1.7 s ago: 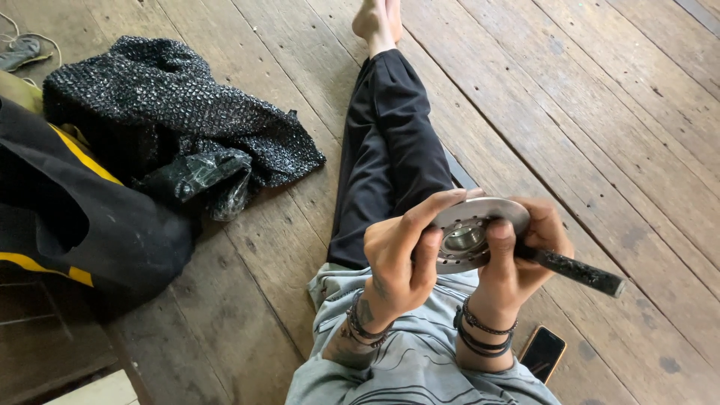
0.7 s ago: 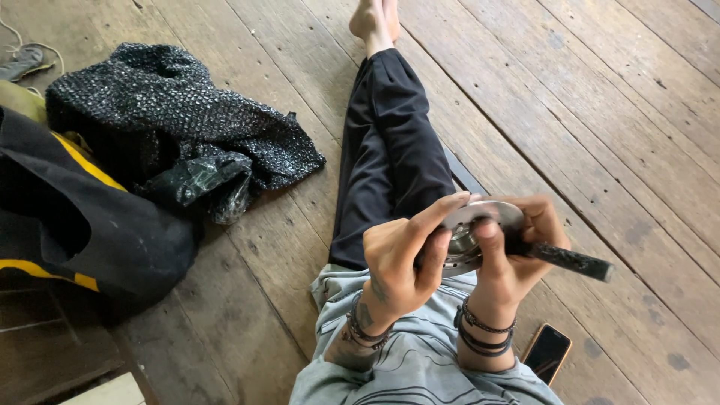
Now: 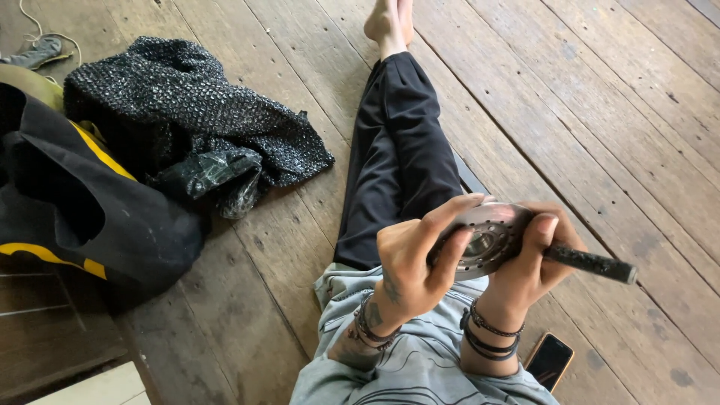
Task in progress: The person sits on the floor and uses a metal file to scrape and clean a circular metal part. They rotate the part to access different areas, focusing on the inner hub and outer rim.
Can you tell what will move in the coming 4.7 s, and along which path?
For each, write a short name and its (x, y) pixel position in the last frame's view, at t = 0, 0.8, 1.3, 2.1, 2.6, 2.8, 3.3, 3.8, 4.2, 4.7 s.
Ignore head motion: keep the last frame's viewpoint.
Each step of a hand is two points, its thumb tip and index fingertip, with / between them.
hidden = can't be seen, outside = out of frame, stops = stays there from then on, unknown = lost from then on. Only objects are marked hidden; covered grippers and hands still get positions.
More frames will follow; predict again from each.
round perforated metal disc: (480, 241) (509, 238) (490, 241) (450, 227) (435, 222) (450, 226) (457, 235) (456, 241) (456, 240) (447, 231)
long dark metal file: (574, 259) (622, 259) (596, 257) (579, 221) (590, 215) (624, 249) (586, 258) (585, 263) (568, 263) (599, 266)
left hand: (464, 230)/(476, 198) (446, 254)/(490, 200) (486, 237)/(487, 214) (478, 245)/(450, 200) (453, 244)/(441, 198) (447, 246)/(443, 198) (463, 240)/(455, 209) (463, 242)/(457, 219) (465, 253)/(454, 212) (451, 242)/(441, 202)
right hand: (549, 214)/(512, 218) (577, 221)/(556, 223) (566, 226)/(527, 216) (585, 219)/(576, 200) (592, 250)/(600, 230) (667, 261)/(604, 260) (545, 254)/(520, 238) (546, 258)/(520, 242) (543, 261)/(510, 248) (563, 245)/(530, 245)

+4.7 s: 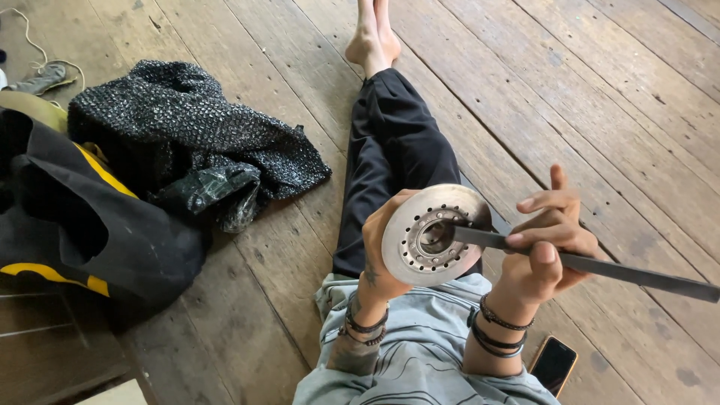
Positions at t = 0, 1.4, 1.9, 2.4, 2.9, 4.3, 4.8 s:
round perforated metal disc: (436, 235) (416, 224) (415, 222) (423, 224) (421, 225) (404, 216) (412, 220)
long dark metal file: (583, 263) (554, 267) (541, 272) (524, 275) (538, 271) (527, 262) (531, 264)
left hand: (441, 245)/(430, 208) (438, 242)/(420, 209) (442, 241)/(422, 209) (443, 240)/(420, 208) (445, 238)/(419, 206) (440, 231)/(409, 202) (446, 233)/(413, 205)
right hand: (547, 244)/(518, 246) (499, 266)/(476, 264) (486, 270)/(465, 267) (473, 272)/(452, 268) (482, 272)/(462, 264) (476, 263)/(457, 260) (473, 270)/(450, 257)

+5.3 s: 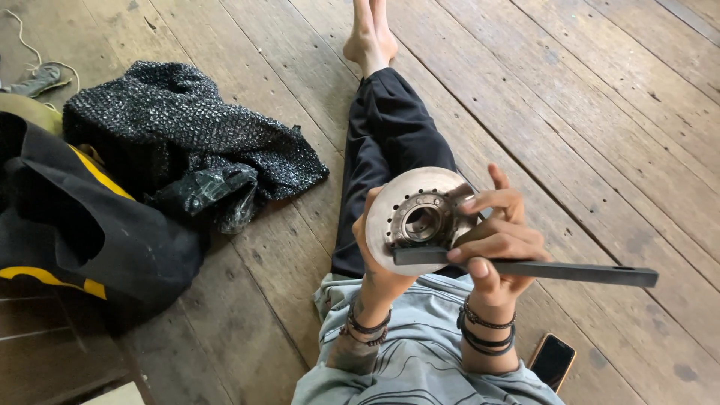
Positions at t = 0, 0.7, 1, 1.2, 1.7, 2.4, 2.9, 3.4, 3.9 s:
round perforated metal disc: (422, 220) (398, 219) (401, 221) (394, 218) (403, 221) (416, 231) (418, 239) (422, 242) (427, 248)
long dark metal file: (525, 268) (542, 260) (512, 275) (538, 262) (514, 269) (558, 246) (563, 251) (549, 261) (541, 243)
left hand: (447, 228)/(411, 203) (435, 235)/(406, 205) (434, 239)/(407, 208) (430, 239)/(403, 206) (428, 242)/(403, 203) (426, 242)/(410, 206) (422, 241)/(415, 215) (430, 252)/(420, 214) (432, 242)/(430, 225)
right hand: (470, 269)/(448, 257) (485, 268)/(459, 253) (457, 279)/(437, 266) (480, 266)/(458, 252) (465, 271)/(448, 256) (530, 236)/(505, 234) (536, 240)/(510, 240) (533, 256)/(511, 247) (521, 248)/(498, 225)

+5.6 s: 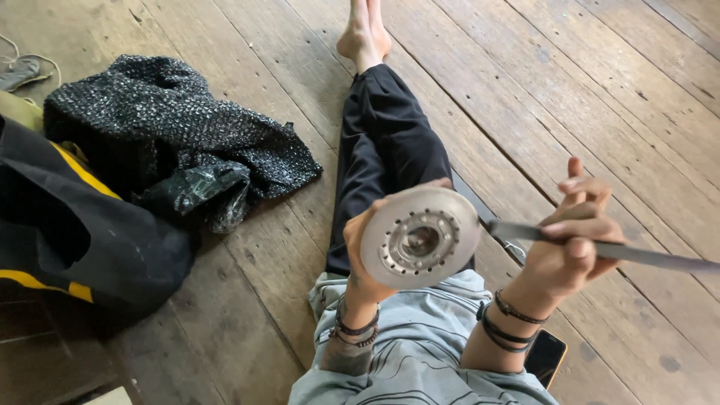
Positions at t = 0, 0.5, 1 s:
round perforated metal disc: (421, 239) (431, 255) hidden
long dark metal file: (605, 249) (604, 259) (544, 273)
left hand: (440, 259)/(429, 205) (446, 268)/(435, 225) unknown
right hand: (583, 243)/(557, 243) (609, 256)/(586, 247) (527, 285)/(518, 268)

